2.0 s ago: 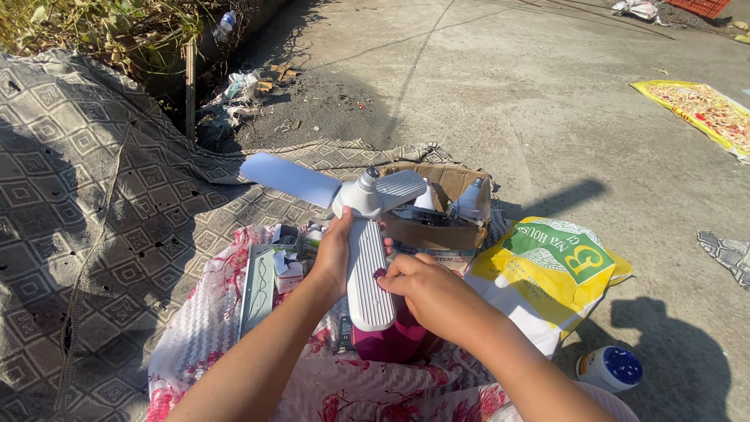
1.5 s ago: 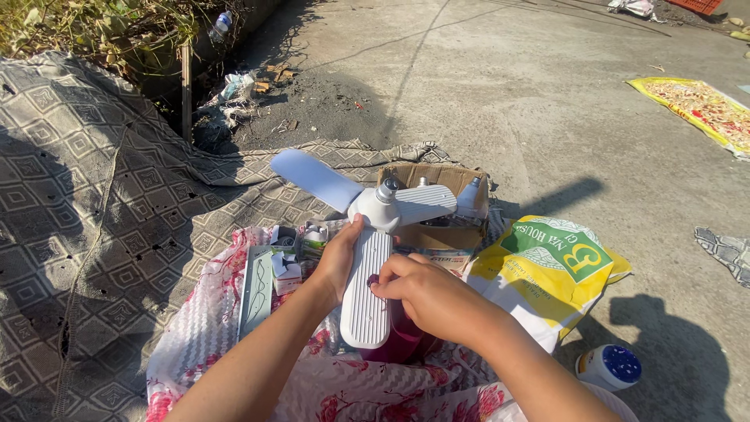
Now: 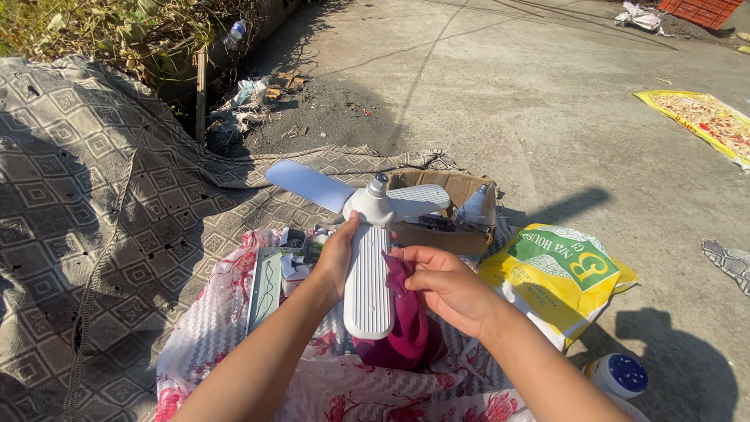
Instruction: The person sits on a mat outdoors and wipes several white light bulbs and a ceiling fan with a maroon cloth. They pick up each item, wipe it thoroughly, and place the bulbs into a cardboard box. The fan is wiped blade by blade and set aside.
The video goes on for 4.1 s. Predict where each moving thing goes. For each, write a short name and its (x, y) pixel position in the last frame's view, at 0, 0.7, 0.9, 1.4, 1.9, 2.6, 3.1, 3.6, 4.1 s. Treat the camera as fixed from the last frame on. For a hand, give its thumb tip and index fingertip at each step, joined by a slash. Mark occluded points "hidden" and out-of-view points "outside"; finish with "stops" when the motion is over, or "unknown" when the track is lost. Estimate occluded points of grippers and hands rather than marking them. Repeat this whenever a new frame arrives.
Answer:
white three-blade fan-shaped light bulb: (370, 209) (379, 212) (364, 207) (366, 218) (364, 209) (384, 218) (378, 224) (379, 229) (375, 222)
maroon cloth: (407, 319) (414, 314) (411, 312) (430, 287) (407, 332) (428, 333) (426, 331) (420, 338) (416, 348)
left hand: (356, 212)/(386, 224) (395, 247)/(391, 223) (381, 239)/(383, 217) (385, 244)/(379, 225) (358, 214)/(378, 221) (372, 229)/(392, 232) (361, 230)/(384, 235) (366, 237)/(393, 250) (355, 231)/(385, 237)
right hand: (408, 281)/(391, 257) (411, 251)/(421, 241) (413, 281)/(405, 260) (439, 226)/(435, 227) (389, 283)/(393, 257) (391, 257)/(391, 237) (388, 262)/(391, 242) (382, 268)/(385, 249) (382, 284)/(380, 261)

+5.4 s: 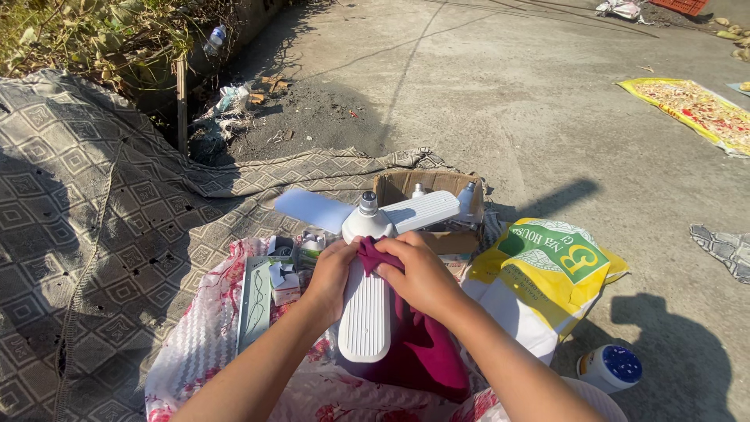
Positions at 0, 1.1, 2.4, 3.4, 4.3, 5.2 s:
white three-blade fan-shaped light bulb: (368, 224) (337, 223) (346, 224) (374, 224) (393, 238) (376, 301)
maroon cloth: (420, 340) (361, 347) (397, 354) (459, 277) (464, 263) (436, 271)
left hand: (356, 237)/(369, 242) (330, 234)/(337, 242) (337, 234)/(351, 240) (367, 255)/(371, 235) (349, 255)/(347, 241) (395, 263)/(383, 241)
right hand: (376, 271)/(376, 247) (360, 331)/(352, 309) (376, 309)/(374, 285) (505, 192)/(503, 196) (494, 188)/(513, 182) (431, 226)/(439, 193)

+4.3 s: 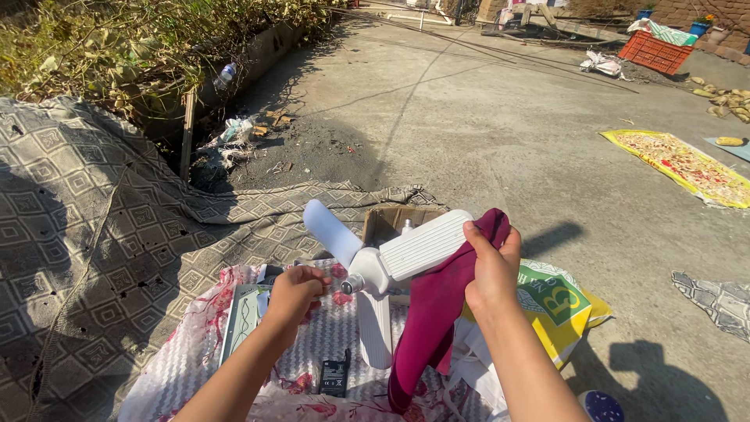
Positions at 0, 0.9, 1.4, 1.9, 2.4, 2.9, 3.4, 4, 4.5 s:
white three-blade fan-shaped light bulb: (370, 272) (350, 336) (351, 336) (341, 332) (334, 337) stops
maroon cloth: (439, 299) (410, 307) (386, 301) (379, 311) (359, 304) (363, 329) (370, 334) (381, 334) (382, 333)
left hand: (327, 287)/(327, 273) (370, 297)/(362, 274) (363, 317)/(363, 274) (357, 315)/(361, 271) (351, 318)/(355, 274) (354, 323)/(360, 286) (352, 320)/(356, 283) (359, 322)/(361, 285) (362, 319)/(362, 278)
right hand: (468, 225)/(487, 220) (406, 261)/(415, 229) (396, 275)/(373, 246) (390, 304)/(347, 283) (378, 306)/(331, 285) (376, 310)/(331, 279) (374, 304)/(333, 272) (391, 291)/(360, 254) (390, 284)/(377, 238)

